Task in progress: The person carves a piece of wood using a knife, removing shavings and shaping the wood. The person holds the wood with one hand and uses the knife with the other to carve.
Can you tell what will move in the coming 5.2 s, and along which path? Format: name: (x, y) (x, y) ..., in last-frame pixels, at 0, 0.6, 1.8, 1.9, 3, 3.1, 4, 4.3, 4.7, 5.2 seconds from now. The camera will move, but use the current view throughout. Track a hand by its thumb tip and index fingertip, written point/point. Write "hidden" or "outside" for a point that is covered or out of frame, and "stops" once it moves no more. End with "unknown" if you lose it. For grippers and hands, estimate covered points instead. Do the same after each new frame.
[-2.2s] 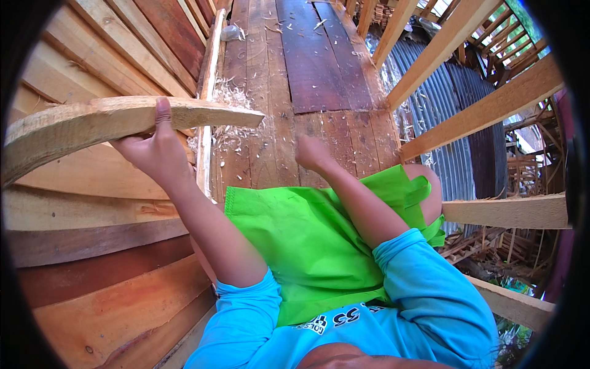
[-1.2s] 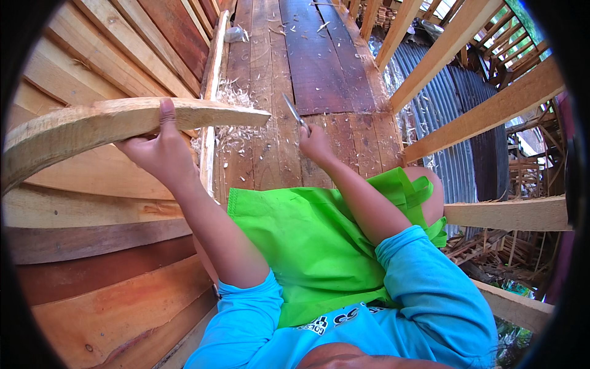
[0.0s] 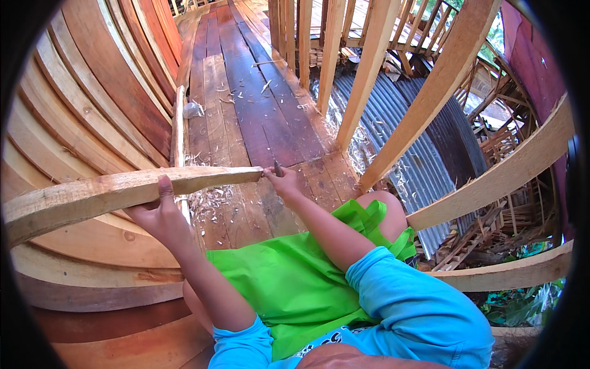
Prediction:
long wooden plank with tapered end: (140, 187) (141, 187) (142, 188) (143, 188) (145, 190) (151, 185) (144, 166) (148, 177) (149, 179) (158, 179)
carving knife: (274, 159) (274, 162) (264, 162) (268, 164) (172, 140) (179, 129) (253, 154) (241, 180) (230, 178) (241, 185)
left hand: (161, 175)/(122, 177) (165, 175)/(126, 177) (159, 176)/(117, 183) (160, 178)/(116, 183) (155, 177)/(120, 179) (162, 173)/(122, 174) (198, 159)/(148, 163) (192, 156)/(174, 159) (187, 162)/(171, 160) (186, 167)/(171, 160)
right hand: (265, 169)/(266, 172) (266, 172)/(268, 176) (262, 179)/(265, 184) (263, 178)/(266, 182) (187, 148)/(194, 149) (193, 136)/(200, 141) (265, 171)/(266, 169) (249, 185)/(253, 184) (245, 189)/(248, 189) (246, 191)/(255, 203)

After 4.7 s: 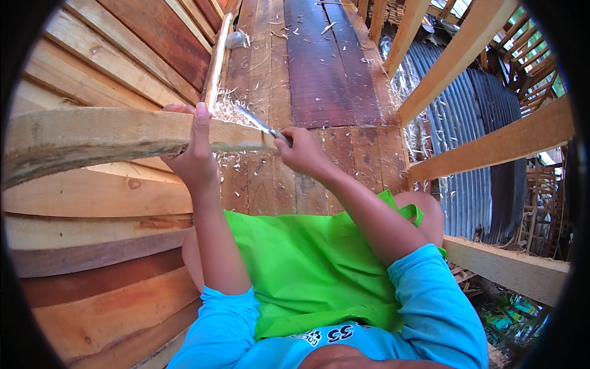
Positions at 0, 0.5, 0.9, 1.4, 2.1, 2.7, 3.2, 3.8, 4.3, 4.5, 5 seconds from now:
long wooden plank with tapered end: (149, 132) (157, 134) (149, 147) (161, 140) (160, 147) (167, 139) (162, 149) (159, 150) (158, 146) (155, 149) (140, 147)
carving knife: (264, 126) (275, 137) (255, 141) (281, 132) (233, 123) (280, 132) (239, 123) (242, 125) (234, 125) (228, 130) (294, 144)
left hand: (201, 111)/(181, 106) (196, 120)/(178, 110) (146, 142)/(159, 127) (178, 115)/(175, 115) (180, 122)/(178, 122) (182, 119)/(182, 114) (179, 132)/(180, 124) (177, 129)/(179, 125) (178, 120)/(181, 124) (161, 125)/(167, 129) (165, 123)/(169, 125)
right hand: (278, 144)/(282, 144) (279, 146)/(287, 161) (261, 146)/(269, 163) (286, 141)/(295, 158) (253, 136)/(267, 161) (288, 140)/(297, 159) (261, 140)/(274, 160) (261, 142)/(274, 160) (254, 142)/(266, 165) (250, 146)/(263, 165) (297, 150)/(303, 156)

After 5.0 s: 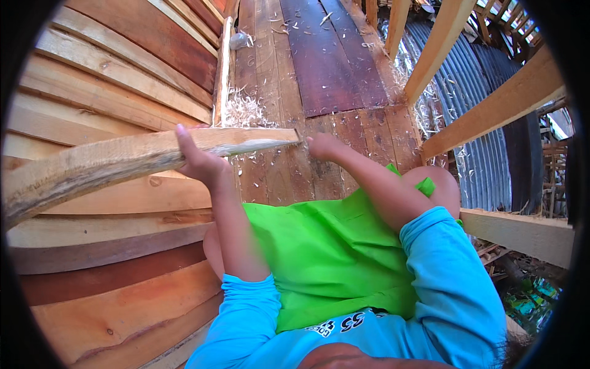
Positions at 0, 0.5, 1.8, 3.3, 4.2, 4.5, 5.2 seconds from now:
long wooden plank with tapered end: (155, 152) (141, 145) (153, 151) (149, 158) (166, 151) (168, 151) (174, 145)
carving knife: (300, 137) hidden (273, 131) (255, 126) (269, 134) (273, 136) (284, 132)
left hand: (176, 128)/(180, 130) (201, 125)/(197, 122) (204, 126)/(199, 127) (198, 132)/(195, 130) (183, 128)/(183, 126) (179, 128)/(183, 128) (189, 127)/(185, 127)
right hand: (304, 141)/(311, 147) (301, 136)/(312, 144) (279, 136)/(286, 148) (272, 137)/(283, 150) (275, 136)/(287, 154) (280, 138)/(292, 154) (290, 141)/(301, 154)

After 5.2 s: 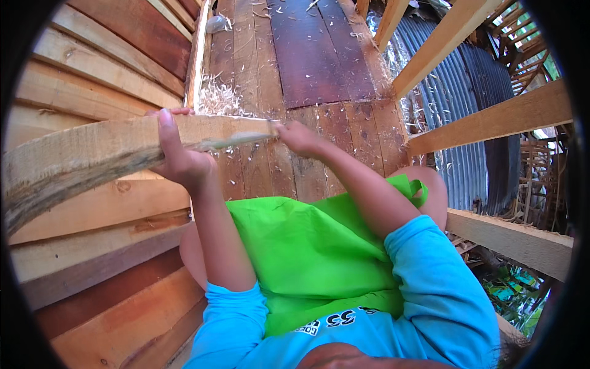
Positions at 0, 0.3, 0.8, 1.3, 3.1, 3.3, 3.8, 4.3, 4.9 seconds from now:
long wooden plank with tapered end: (144, 141) (139, 139) (124, 150) (130, 146) (161, 125) (159, 126) (149, 125) (130, 147) (131, 148)
carving knife: (269, 120) (268, 121) (267, 123) (255, 130) (265, 129) (265, 130) (265, 128) (237, 116) (249, 116)
left hand: (163, 118)/(158, 116) (158, 114)/(147, 111) (137, 124)/(141, 123) (151, 130)/(149, 120) unknown
right hand: (276, 130)/(285, 145) (281, 131)/(294, 138) (262, 136)/(274, 126) (256, 140)/(259, 121) (258, 139)/(262, 120) (258, 139)/(264, 122) (259, 134)/(264, 127) (257, 128)/(270, 142) (266, 126)/(275, 141)

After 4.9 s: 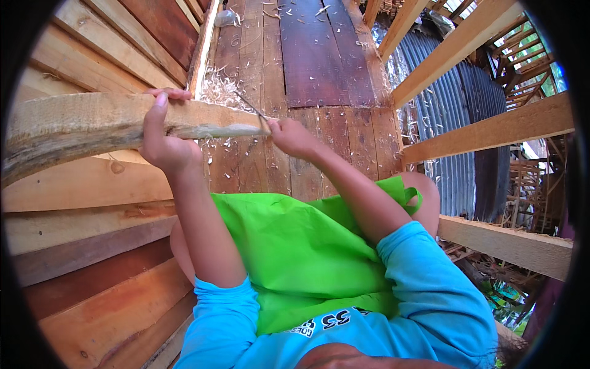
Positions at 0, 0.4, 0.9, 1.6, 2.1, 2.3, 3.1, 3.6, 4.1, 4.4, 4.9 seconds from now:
long wooden plank with tapered end: (138, 119) (135, 120) (138, 118) (137, 119) (135, 120) (133, 125) (130, 115) (132, 126) (137, 116) (136, 122) (149, 104)
carving knife: (254, 109) (245, 103) (272, 112) (258, 103) (255, 101) (251, 105) (271, 114) (238, 107) (271, 115) (249, 109) (286, 125)
left hand: (161, 98)/(159, 90) (170, 104)/(169, 91) (172, 105)/(172, 90) (171, 105)/(172, 77) (168, 106)/(168, 81) (165, 109)/(166, 81) (158, 102)/(151, 89) (171, 117)/(168, 94) (173, 116)/(172, 91) (169, 119)/(167, 95) (179, 107)/(178, 84)
right hand: (271, 120)/(276, 136) (269, 117)/(276, 136) (286, 122)/(293, 132) (275, 116)/(282, 132) (272, 115)/(278, 135) (268, 117)/(277, 135) (277, 125)/(282, 139) (267, 126)/(273, 142) (276, 124)/(281, 140) (268, 129)/(277, 143) (280, 139)/(285, 145)

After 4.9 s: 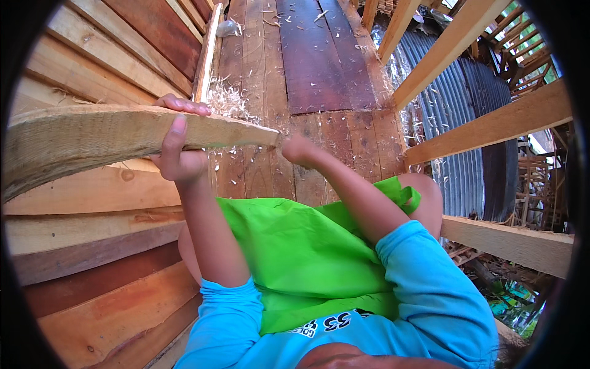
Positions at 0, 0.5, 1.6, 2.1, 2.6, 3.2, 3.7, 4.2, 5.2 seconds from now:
long wooden plank with tapered end: (146, 130) (137, 141) (138, 142) (143, 140) (136, 144) (141, 145) (133, 148) (138, 143) (139, 132)
carving knife: (279, 136) (255, 132) (243, 131) (249, 125) (247, 136) (259, 137) (242, 137) (241, 135) (247, 132)
left hand: (172, 131)/(170, 110) (158, 119)/(151, 112) (159, 119)/(152, 118) (163, 117)/(152, 115) (154, 121)/(144, 120) (152, 122)/(149, 121) (140, 125)/(149, 125) (142, 119)/(155, 119) (159, 110)/(136, 109)
right hand: (275, 150)/(281, 155) (263, 138)/(270, 154) (256, 140)/(262, 155) (258, 137)/(264, 153) (253, 142)/(260, 158) (260, 145)/(264, 158) (249, 146)/(255, 158) (249, 146)/(254, 155) (255, 143)/(259, 151)

